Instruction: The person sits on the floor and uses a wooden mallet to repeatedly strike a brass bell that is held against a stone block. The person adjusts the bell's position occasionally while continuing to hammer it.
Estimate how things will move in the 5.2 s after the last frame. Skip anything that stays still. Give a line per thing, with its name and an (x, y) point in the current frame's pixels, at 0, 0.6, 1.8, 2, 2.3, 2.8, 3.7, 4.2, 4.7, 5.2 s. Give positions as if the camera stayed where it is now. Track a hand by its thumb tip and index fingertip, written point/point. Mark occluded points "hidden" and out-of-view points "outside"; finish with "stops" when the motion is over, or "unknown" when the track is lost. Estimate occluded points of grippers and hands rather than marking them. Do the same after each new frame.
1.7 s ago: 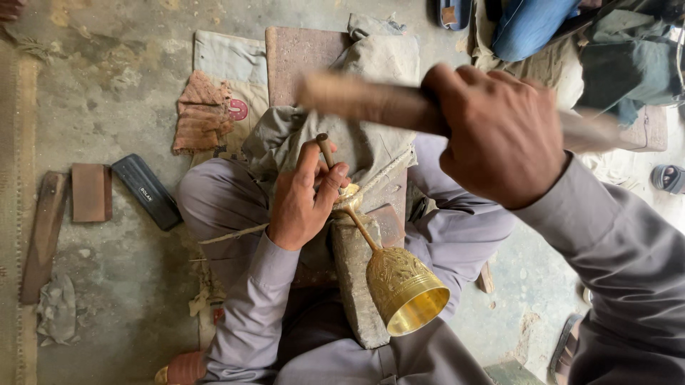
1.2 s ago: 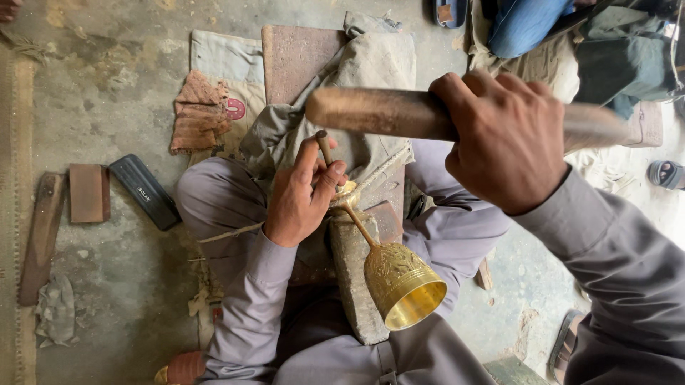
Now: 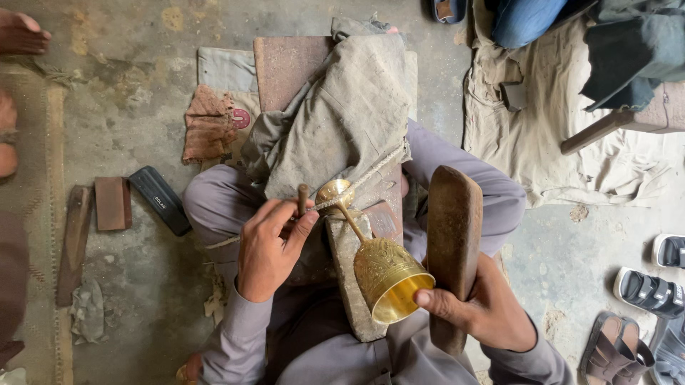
flat wooden mallet: (453, 257) (477, 189) (425, 106) (429, 121) (444, 116) (436, 104) (414, 102) (426, 102) (445, 99) (443, 104)
small metal chisel: (302, 205) (306, 169) (305, 169) (305, 172) (306, 169) (306, 168) (309, 166) (307, 164) (307, 165) (303, 170)
left hand: (315, 213)/(307, 203) (320, 169)/(307, 141) (319, 168)/(307, 166) (323, 168)/(310, 168) (322, 166)/(310, 174) (321, 166)/(310, 173) (322, 165)/(312, 171) (320, 164)/(312, 166) (323, 164)/(311, 170) (315, 165)/(308, 169)
right hand: (425, 299)/(430, 272) (457, 217)/(474, 176) (447, 122)/(443, 85) (437, 116)/(409, 74) (400, 111)/(383, 89) (388, 105)/(373, 79) (402, 89)/(388, 67) (401, 85)/(385, 70) (409, 92)/(388, 76) (406, 100)/(391, 86)

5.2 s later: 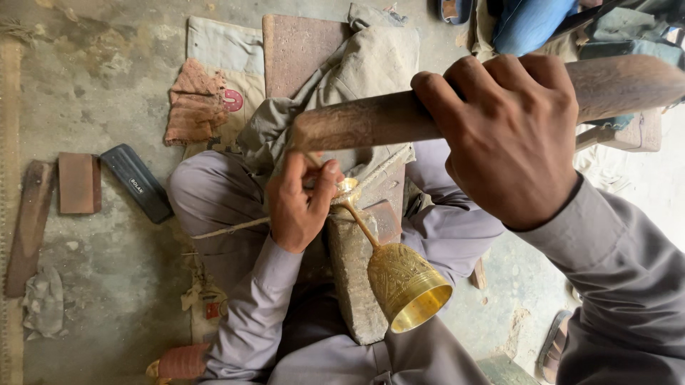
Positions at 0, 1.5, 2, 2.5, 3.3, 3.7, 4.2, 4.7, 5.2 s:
flat wooden mallet: (487, 105) (449, 82) (430, 90) (399, 98) (437, 117) (475, 162) (447, 251) stops
small metal chisel: (318, 163) (314, 164) (314, 165) (314, 164) (317, 166) (289, 190) (312, 213) (325, 234) (323, 221)
left hand: (332, 159)/(322, 162) (330, 164)/(318, 163) (330, 164)/(319, 164) (330, 164)/(320, 163) (332, 168)/(321, 166) (308, 191)/(297, 184) (325, 220)/(315, 201) (334, 241)/(326, 233) (333, 230)/(323, 221)
right hand: (445, 98)/(432, 82) (401, 73)/(391, 62) (410, 81)/(399, 67) (409, 91)/(403, 80) (422, 105)/(419, 92) (480, 179)/(484, 161) (485, 274)/(503, 243) (430, 327)/(463, 295) (395, 329)/(463, 278)

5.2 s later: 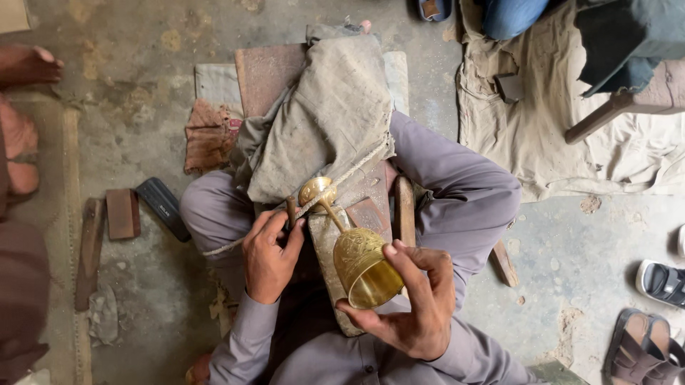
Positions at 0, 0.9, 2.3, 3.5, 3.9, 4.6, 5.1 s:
flat wooden mallet: (406, 225) (406, 222) (389, 88) (380, 80) (397, 91) (398, 102) (369, 77)
small metal chisel: (291, 214) (288, 173) (310, 153) (313, 152) (313, 150) (297, 163) (299, 160)
left hand: (301, 221)/(293, 214) (303, 175)/(290, 155) (325, 157)/(308, 159) (328, 156)/(313, 157) (328, 155)/(314, 157) (316, 164)/(303, 162) (315, 163)/(301, 163)
right hand: (342, 304)/(395, 247) (402, 248)/(418, 220) (411, 88)/(386, 71) (415, 89)/(401, 75) (423, 95)/(403, 79) (423, 99)/(400, 76) (403, 82)/(378, 64)

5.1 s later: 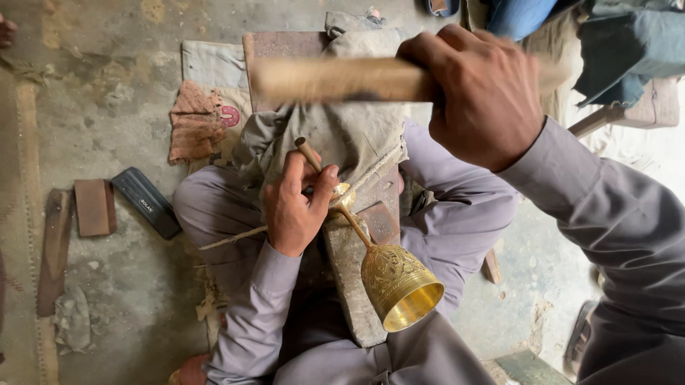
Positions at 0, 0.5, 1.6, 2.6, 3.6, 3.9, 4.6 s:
flat wooden mallet: (412, 79) (407, 81) (446, 87) (448, 108) (487, 159) (468, 204) (474, 211)
small metal chisel: (316, 161) (314, 161) (316, 160) (319, 161) (302, 176) (230, 362) (282, 320)
left hand: (334, 165)/(316, 164) (333, 165)/(318, 164) (335, 167)/(318, 165) (336, 166)/(323, 161) (323, 182)/(311, 178) (249, 373)/(262, 344) (291, 335)/(286, 300)
right hand: (440, 85)/(414, 63) (432, 81)/(407, 60) (433, 76)/(409, 65) (436, 102)/(431, 90) (466, 194)/(488, 175) (455, 216)/(465, 203) (462, 221)/(471, 206)

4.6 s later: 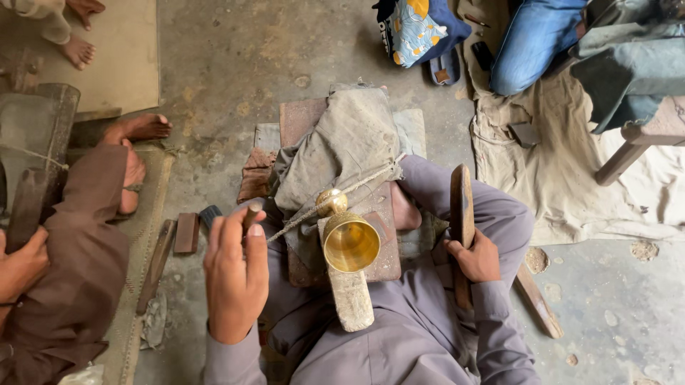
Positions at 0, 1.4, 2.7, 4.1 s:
flat wooden mallet: (462, 233) (414, 126) (326, 101) (343, 103)
small metal chisel: (250, 217) (312, 174) stops
left hand: (254, 224)/(257, 209) (323, 177)/(315, 169) stops
right hand: (450, 240)/(462, 231) (411, 154)/(420, 116) (341, 88)/(335, 84) (357, 94)/(354, 89)

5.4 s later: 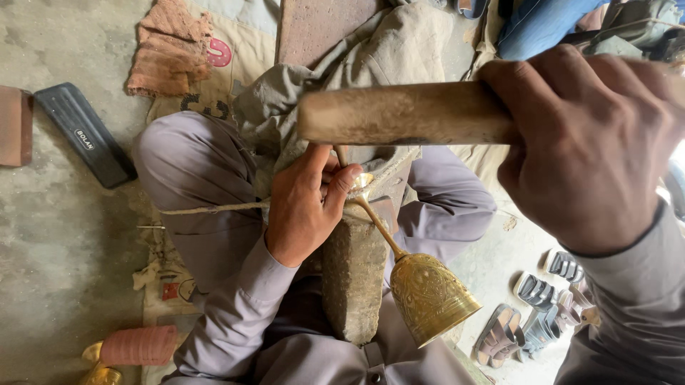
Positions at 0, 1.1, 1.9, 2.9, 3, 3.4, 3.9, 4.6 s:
flat wooden mallet: (492, 113) (475, 198) hidden (484, 188) (518, 166) (505, 106) (513, 133) (528, 126)
small metal chisel: (342, 157) (310, 200) (315, 211) (385, 141) (384, 139) (382, 137) (377, 140) (357, 156)
engraved bell-shaped brass goblet: (427, 290) (427, 290) (426, 277) (415, 279) stops
left hand: (360, 164)/(341, 157) (317, 209)/(305, 189) (316, 226)/(310, 199) (389, 162)/(382, 135) (387, 161)/(380, 135) (386, 160)/(377, 135) (382, 162)/(371, 144) (375, 162)/(354, 151)
right hand: (514, 105)/(500, 80) (453, 222)/(474, 218) (403, 302)/(484, 262) (457, 217)/(486, 192) (475, 198)/(521, 167) (525, 123)/(520, 87) (521, 137)/(513, 111) (546, 138)/(550, 99)

